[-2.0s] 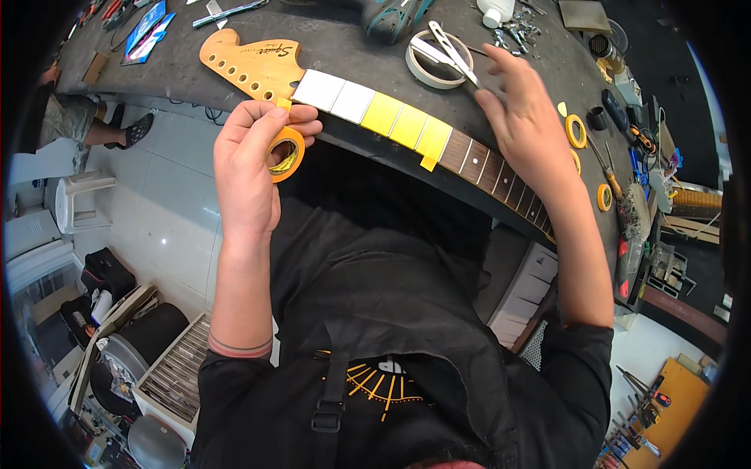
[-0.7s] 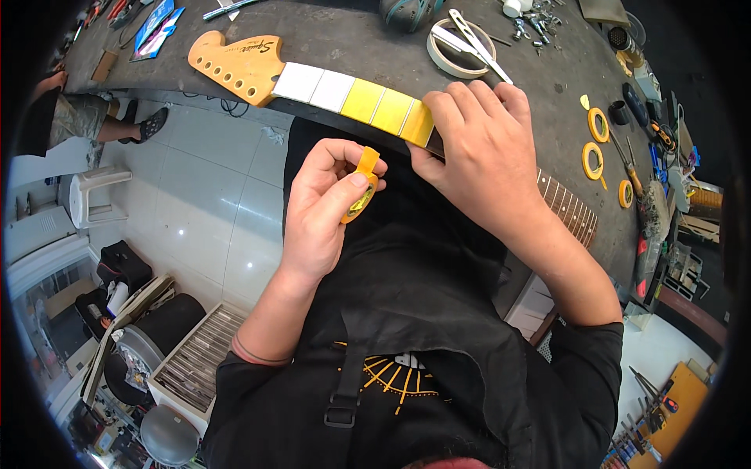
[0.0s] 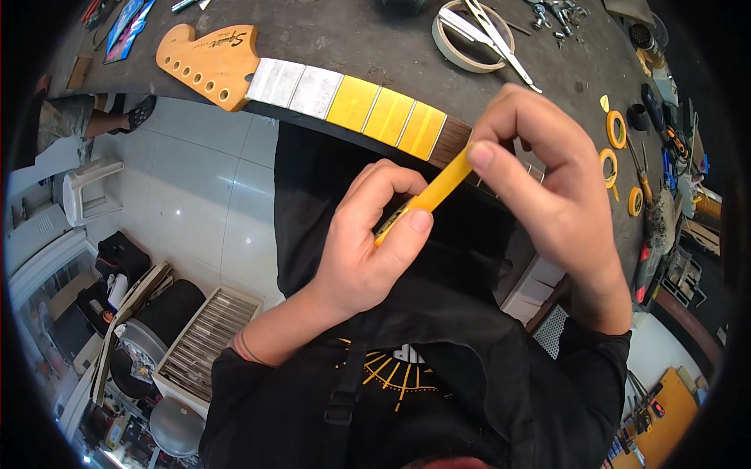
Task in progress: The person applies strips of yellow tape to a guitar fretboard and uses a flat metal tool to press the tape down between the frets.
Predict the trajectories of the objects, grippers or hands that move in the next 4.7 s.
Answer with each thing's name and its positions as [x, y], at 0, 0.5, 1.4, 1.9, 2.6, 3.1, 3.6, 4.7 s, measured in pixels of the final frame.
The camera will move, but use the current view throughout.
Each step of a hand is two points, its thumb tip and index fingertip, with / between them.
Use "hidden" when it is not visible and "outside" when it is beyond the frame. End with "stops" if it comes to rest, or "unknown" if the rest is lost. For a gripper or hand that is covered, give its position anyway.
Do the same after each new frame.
yellow masking tape roll: [395, 223] [422, 231] [413, 229] [413, 229] [413, 230] [410, 231] [410, 229] [405, 223]
left hand: [425, 218]/[422, 197] [421, 202]/[422, 197] [415, 188]/[420, 197] [416, 190]/[422, 201] [416, 190]/[419, 201] [416, 186]/[420, 194] [425, 173]/[429, 176] [425, 165]/[429, 173]
right hand: [476, 154]/[486, 158] [464, 114]/[478, 123] [455, 117]/[475, 129] [456, 118]/[474, 128] [453, 116]/[472, 126] [453, 117]/[469, 124] [464, 136]/[468, 126] [482, 177]/[454, 148]

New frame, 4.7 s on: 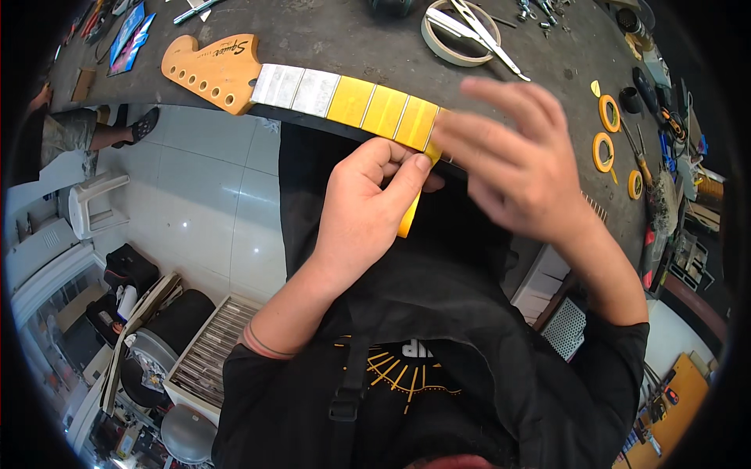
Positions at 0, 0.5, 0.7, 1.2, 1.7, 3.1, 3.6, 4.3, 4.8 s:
yellow masking tape roll: [408, 215] [412, 214] [416, 220] [415, 220] [415, 222] [404, 237] [405, 232] [421, 228] [425, 223]
metal folding straight razor: [482, 34] [482, 34] [477, 24] [477, 125] [447, 160] [482, 44] stops
left hand: [424, 158]/[428, 166] [421, 171]/[423, 165] [422, 175]/[423, 170] [424, 177]/[423, 175] [420, 177]/[419, 180] [417, 191]/[416, 197] [426, 202]/[419, 199] [432, 180]/[438, 183] [432, 179]/[433, 187]
right hand: [479, 167]/[449, 139] [493, 74]/[497, 37] [486, 43]/[497, 27] [509, 163]/[497, 119] [489, 195]/[463, 163] [449, 147]/[454, 112] [455, 204]/[458, 181] [463, 107]/[472, 112] [460, 106]/[468, 114]

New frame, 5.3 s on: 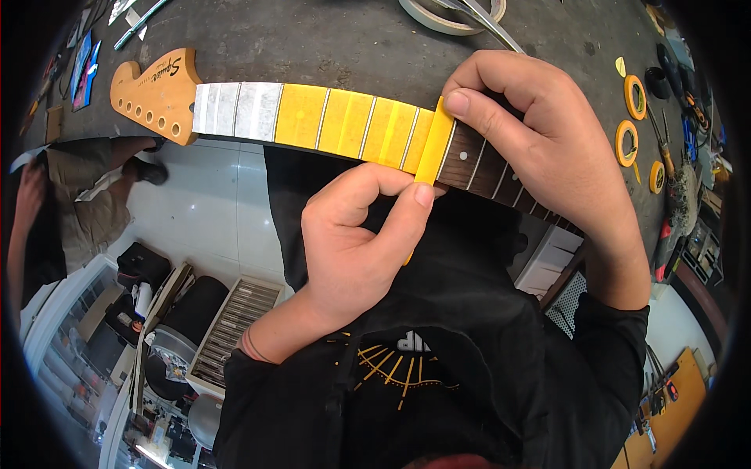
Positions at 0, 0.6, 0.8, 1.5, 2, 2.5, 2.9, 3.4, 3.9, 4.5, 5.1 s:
yellow masking tape roll: [411, 243] [411, 244] [410, 244] [410, 244] [413, 233] [414, 226] [414, 225] [412, 226] [414, 225] [412, 227] [410, 229]
left hand: [420, 187]/[426, 193] [425, 193]/[426, 194] [422, 191]/[425, 195] [422, 181]/[424, 187] [427, 169]/[427, 175] [428, 165]/[427, 173] [428, 163]/[427, 172] [430, 162]/[428, 170] [432, 163]/[429, 168] [430, 163]/[431, 169] [429, 176]/[434, 171]
right hand: [452, 97]/[463, 105] [451, 99]/[463, 103] [449, 98]/[463, 101] [454, 104]/[464, 98] [445, 113]/[463, 113] [462, 129]/[459, 126] [462, 148]/[451, 147] [457, 152]/[449, 137] [476, 136]/[453, 128] [484, 153]/[469, 146] [545, 17]/[535, 5]

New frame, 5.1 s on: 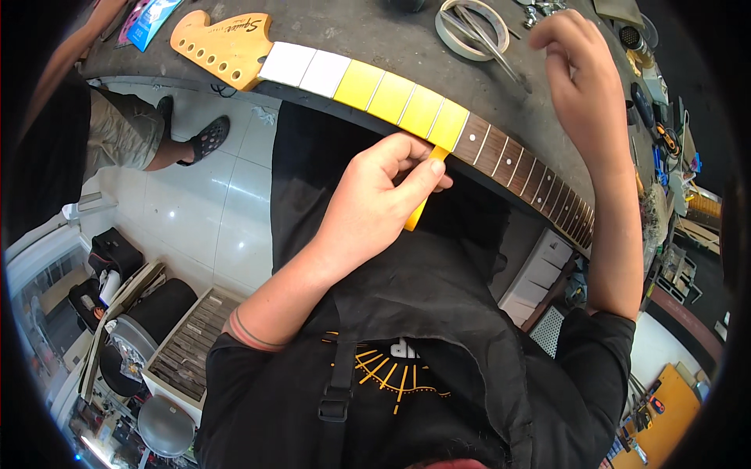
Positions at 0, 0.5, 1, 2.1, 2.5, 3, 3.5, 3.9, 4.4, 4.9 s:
yellow masking tape roll: [417, 211] [414, 208] [414, 197] [431, 220] [428, 212] [430, 212] [427, 222] [422, 214] [425, 215] [433, 208]
metal folding straight razor: [487, 46] [484, 35] [471, 157] [492, 29] [489, 46] [500, 65] stops
left hand: [440, 162]/[441, 164] [430, 171]/[429, 166] [438, 173]/[430, 168] [458, 218]/[447, 200] [448, 209]/[441, 194] [449, 209]/[444, 196] [448, 220]/[442, 209] [440, 211]/[435, 199] [451, 210]/[446, 184] [448, 176]/[449, 181]
right hand: [535, 52]/[530, 43] [496, 55]/[488, 37] [503, 195]/[484, 144] [504, 56]/[504, 27] [492, 64]/[501, 45] [504, 90]/[515, 67] [456, 146]/[466, 108] [455, 141]/[464, 115] [471, 202]/[478, 193] [487, 112]/[498, 112]

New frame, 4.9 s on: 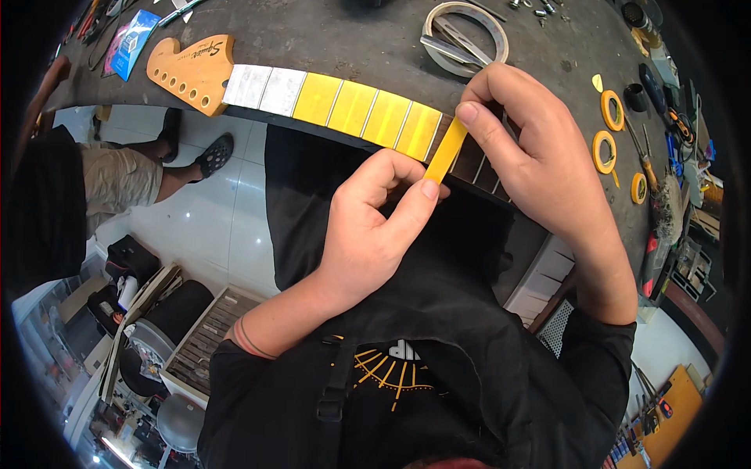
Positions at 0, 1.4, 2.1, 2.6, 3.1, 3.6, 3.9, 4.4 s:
left hand: [428, 183]/[432, 187] [428, 177]/[432, 191] [427, 176]/[432, 192] [427, 177]/[431, 193] [423, 175]/[425, 189] [424, 167]/[426, 182] stops
right hand: [467, 111]/[480, 109] [456, 104]/[475, 110] [455, 105]/[474, 111] [454, 106]/[473, 109] [463, 113]/[477, 109] [450, 122]/[460, 119] [440, 137]/[456, 118] [455, 178]/[445, 145]

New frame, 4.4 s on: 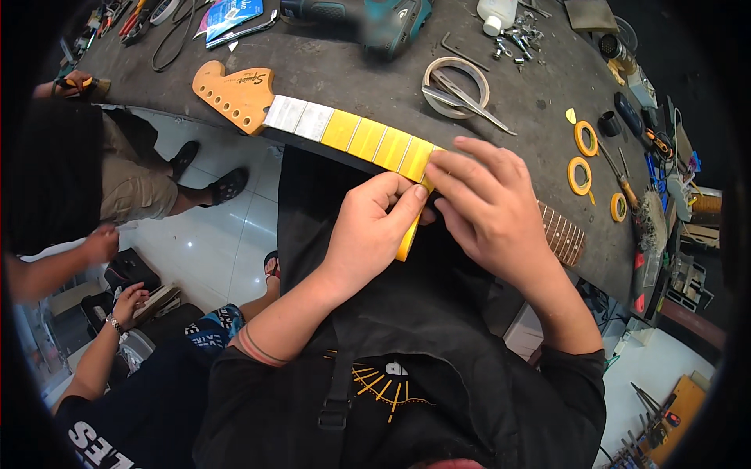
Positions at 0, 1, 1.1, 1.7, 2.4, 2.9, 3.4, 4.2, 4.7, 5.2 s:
yellow masking tape roll: [407, 238] [407, 244] [409, 244] [403, 242] [404, 235] [402, 236] [413, 242] [405, 274] [522, 361] [358, 230]
metal folding straight razor: [465, 100] [464, 94] [463, 92] [479, 77] [455, 204] [437, 200] [481, 104] [462, 80] stops
left hand: [422, 189]/[424, 206] [420, 206]/[421, 199] [420, 206]/[421, 199] [418, 203]/[418, 203] [419, 207]/[417, 211] [420, 208]/[418, 215] [430, 230]/[426, 234] [438, 258]/[446, 261] [533, 359]/[532, 350] [376, 212]/[381, 209]
right hand: [447, 202]/[438, 173] [477, 103]/[484, 91] [475, 104]/[483, 94] [485, 100]/[496, 109] [466, 219]/[475, 204] [456, 217]/[462, 201] [499, 120]/[490, 111] [424, 183]/[434, 150] [427, 182]/[441, 153] [438, 185]/[449, 148]

